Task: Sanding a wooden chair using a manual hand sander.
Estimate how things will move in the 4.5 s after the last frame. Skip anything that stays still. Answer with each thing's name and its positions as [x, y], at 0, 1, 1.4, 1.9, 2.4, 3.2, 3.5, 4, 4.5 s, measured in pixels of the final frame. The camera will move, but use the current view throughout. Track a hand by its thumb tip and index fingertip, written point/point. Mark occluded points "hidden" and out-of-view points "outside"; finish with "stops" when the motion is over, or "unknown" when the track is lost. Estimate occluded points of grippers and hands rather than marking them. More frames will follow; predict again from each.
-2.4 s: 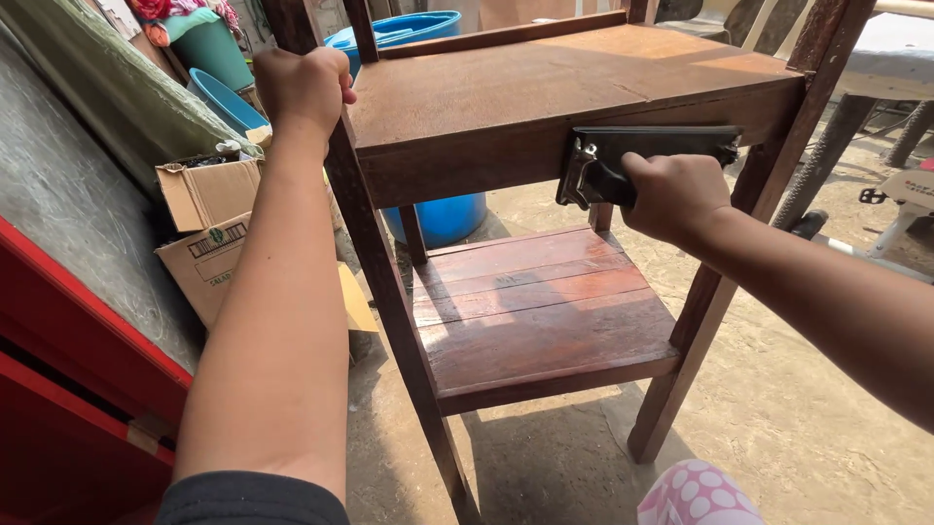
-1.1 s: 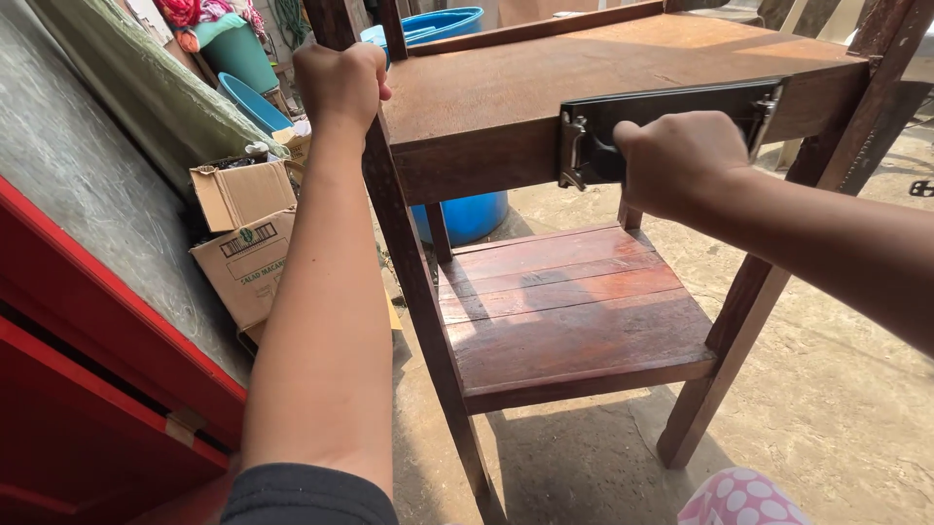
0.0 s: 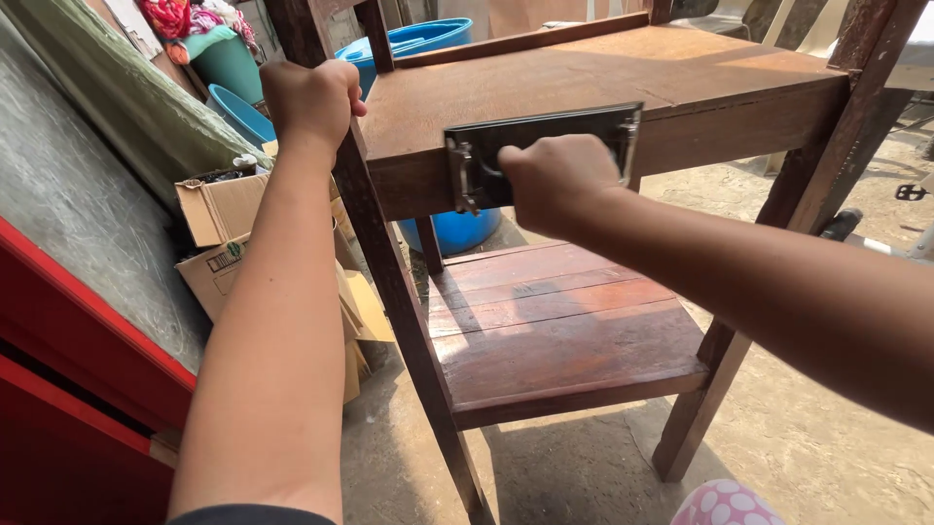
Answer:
black hand sander: [543, 159] [458, 191] [577, 157] [476, 175] [499, 168] [537, 167] [654, 153] [469, 173] [712, 152]
right hand: [536, 174]/[531, 174] [432, 217]/[431, 217] [573, 177]/[568, 184] [472, 202]/[471, 201] [496, 196]/[497, 197] [525, 199]/[522, 194] [619, 203]/[621, 186] [453, 201]/[450, 195] [678, 171]/[687, 152]

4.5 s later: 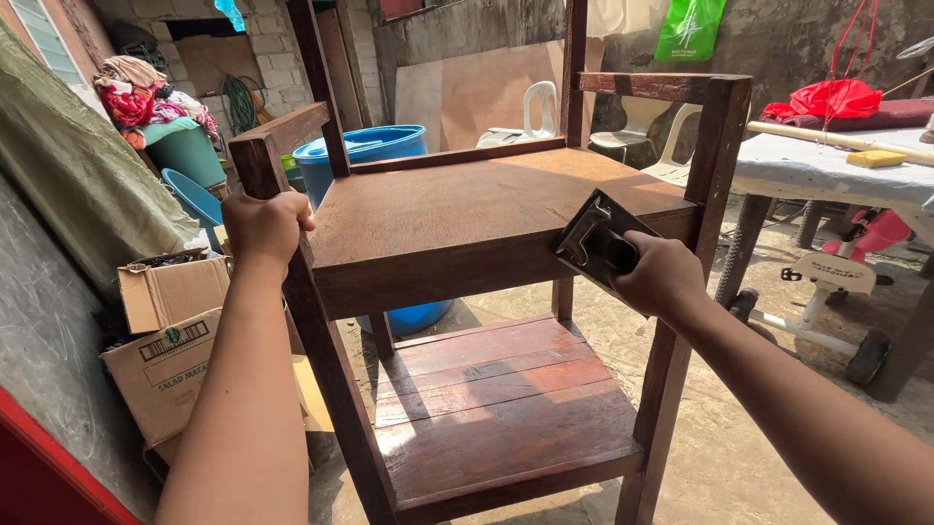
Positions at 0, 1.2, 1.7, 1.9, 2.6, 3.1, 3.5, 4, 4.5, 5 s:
black hand sander: [619, 254] [491, 346] [443, 280] [452, 279] [521, 257] [559, 252] [545, 247] [524, 260] [529, 247] [600, 249]
left hand: [297, 202]/[305, 214] [484, 359]/[480, 331] [461, 312]/[461, 286] [494, 303]/[463, 295] [594, 288]/[549, 283] [633, 281]/[586, 277] [612, 275]/[570, 269] [587, 280]/[550, 277] [578, 282]/[555, 273] [628, 268]/[622, 269]
right hand: [593, 269]/[600, 253] [613, 414]/[588, 409] [643, 376]/[660, 360] [697, 296]/[651, 298] [694, 270]/[653, 287] [688, 273]/[652, 283] [676, 276]/[643, 288] [681, 281]/[647, 293] [680, 277]/[649, 285] [676, 279]/[647, 283]

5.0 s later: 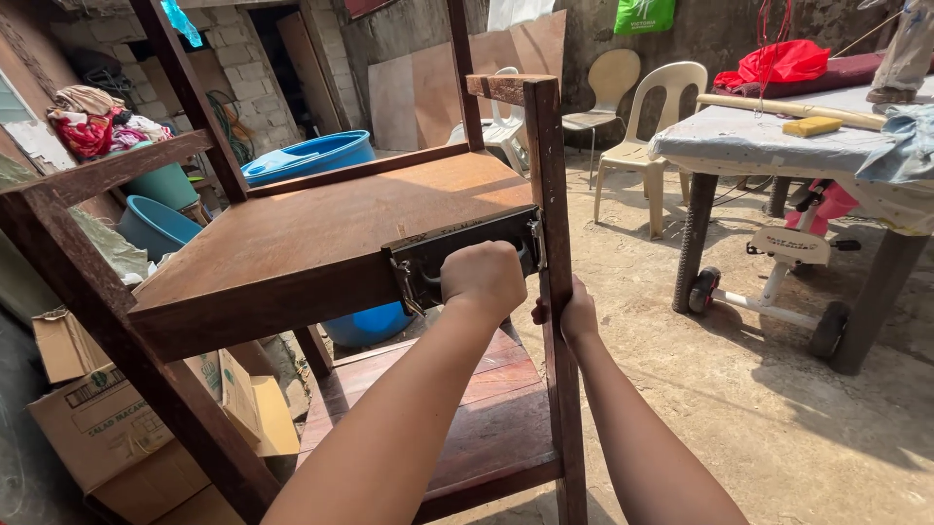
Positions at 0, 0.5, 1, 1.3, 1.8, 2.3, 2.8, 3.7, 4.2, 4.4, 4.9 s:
black hand sander: [466, 260] [282, 283] [444, 276] [289, 298] [408, 284] [436, 257] [356, 293] [392, 325] [495, 275] [362, 298] [429, 279]
left hand: [494, 276]/[492, 277] [334, 304]/[307, 301] [463, 292]/[460, 293] [342, 303]/[317, 306] [423, 293]/[421, 299] [467, 280]/[457, 278] [387, 314]/[379, 315] [401, 301]/[396, 315] [106, 209]/[29, 223] [139, 212]/[146, 225] [126, 251]/[131, 259]
right hand: [575, 276]/[550, 283] [575, 275]/[550, 283] [569, 282]/[546, 294] [581, 280]/[558, 287] [570, 283]/[545, 291] [565, 273]/[544, 281] [577, 276]/[551, 287] [426, 372]/[442, 332] [475, 279]/[488, 286] [333, 315]/[352, 308] [389, 296]/[411, 294]

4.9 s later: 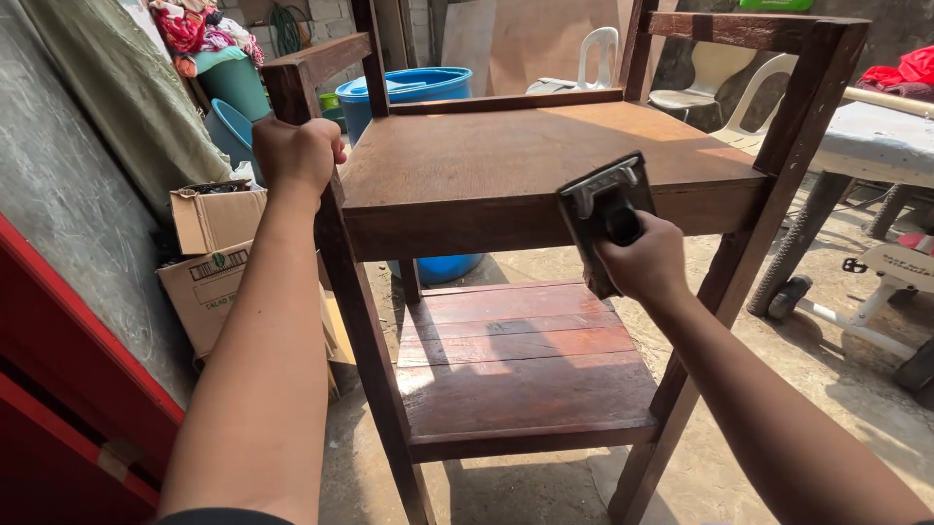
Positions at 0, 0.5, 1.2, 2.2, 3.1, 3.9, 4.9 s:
black hand sander: [613, 223] [641, 215] [668, 227] [431, 252] [529, 219] [661, 240] [539, 239]
left hand: [328, 136]/[331, 146] [322, 140]/[329, 153] [329, 141]/[335, 153] [326, 147]/[334, 160] [312, 127]/[319, 140] [301, 137]/[302, 140] [321, 134]/[328, 148]
right hand: [566, 234]/[584, 235] [606, 224]/[622, 223] [617, 246]/[637, 253] [412, 283]/[414, 289] [519, 247]/[513, 248] [634, 240]/[642, 244] [515, 271]/[515, 267]

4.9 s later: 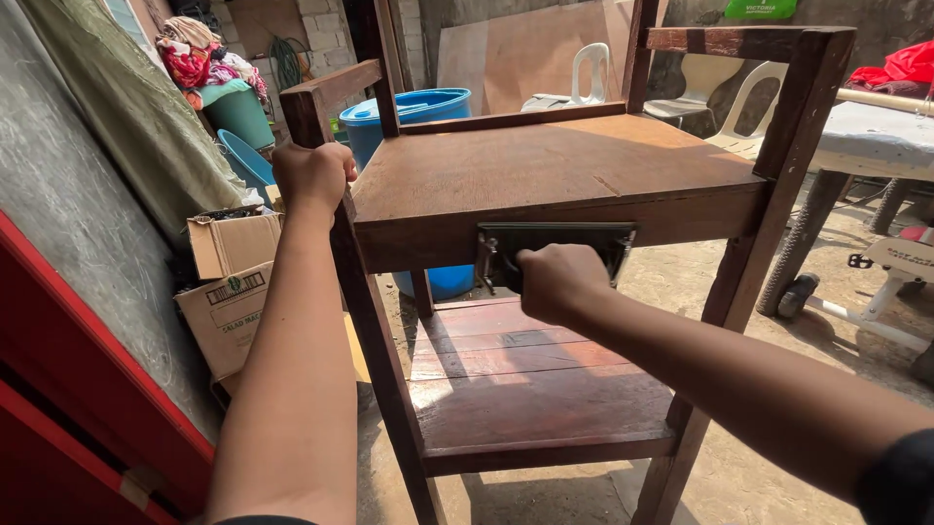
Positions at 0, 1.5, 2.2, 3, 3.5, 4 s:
black hand sander: [555, 257] [547, 275] [409, 284] [706, 268] [446, 272] [527, 266]
left hand: [344, 165]/[350, 177] [334, 169]/[337, 174] [330, 167]/[334, 174] [329, 165]/[331, 169] [327, 163]/[331, 167] [343, 166]/[348, 175]
right hand: [533, 289]/[532, 285] [524, 290]/[535, 283] [377, 306]/[396, 305] [691, 272]/[698, 272] [436, 295]/[435, 289] [523, 289]/[517, 284]

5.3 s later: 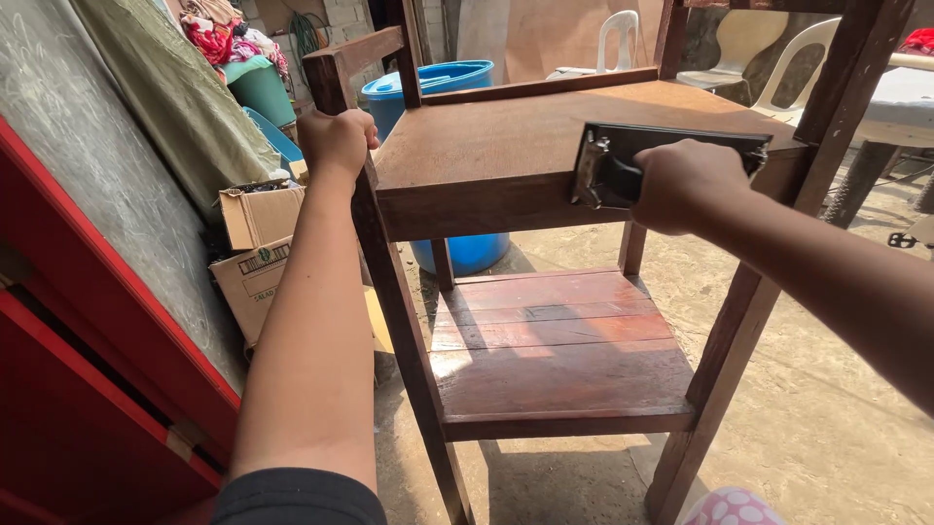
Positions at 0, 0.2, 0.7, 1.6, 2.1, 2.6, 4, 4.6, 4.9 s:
black hand sander: [670, 169] [733, 131] [657, 93] [704, 129] [500, 210] [522, 231] [531, 223] [592, 200] [486, 214]
right hand: [648, 206]/[641, 192] [714, 133]/[720, 119] [618, 122]/[631, 121] [667, 182]/[674, 174] [494, 252]/[494, 253] [516, 259]/[515, 256] [510, 248]/[509, 252] [553, 241]/[553, 245] [466, 257]/[466, 255]

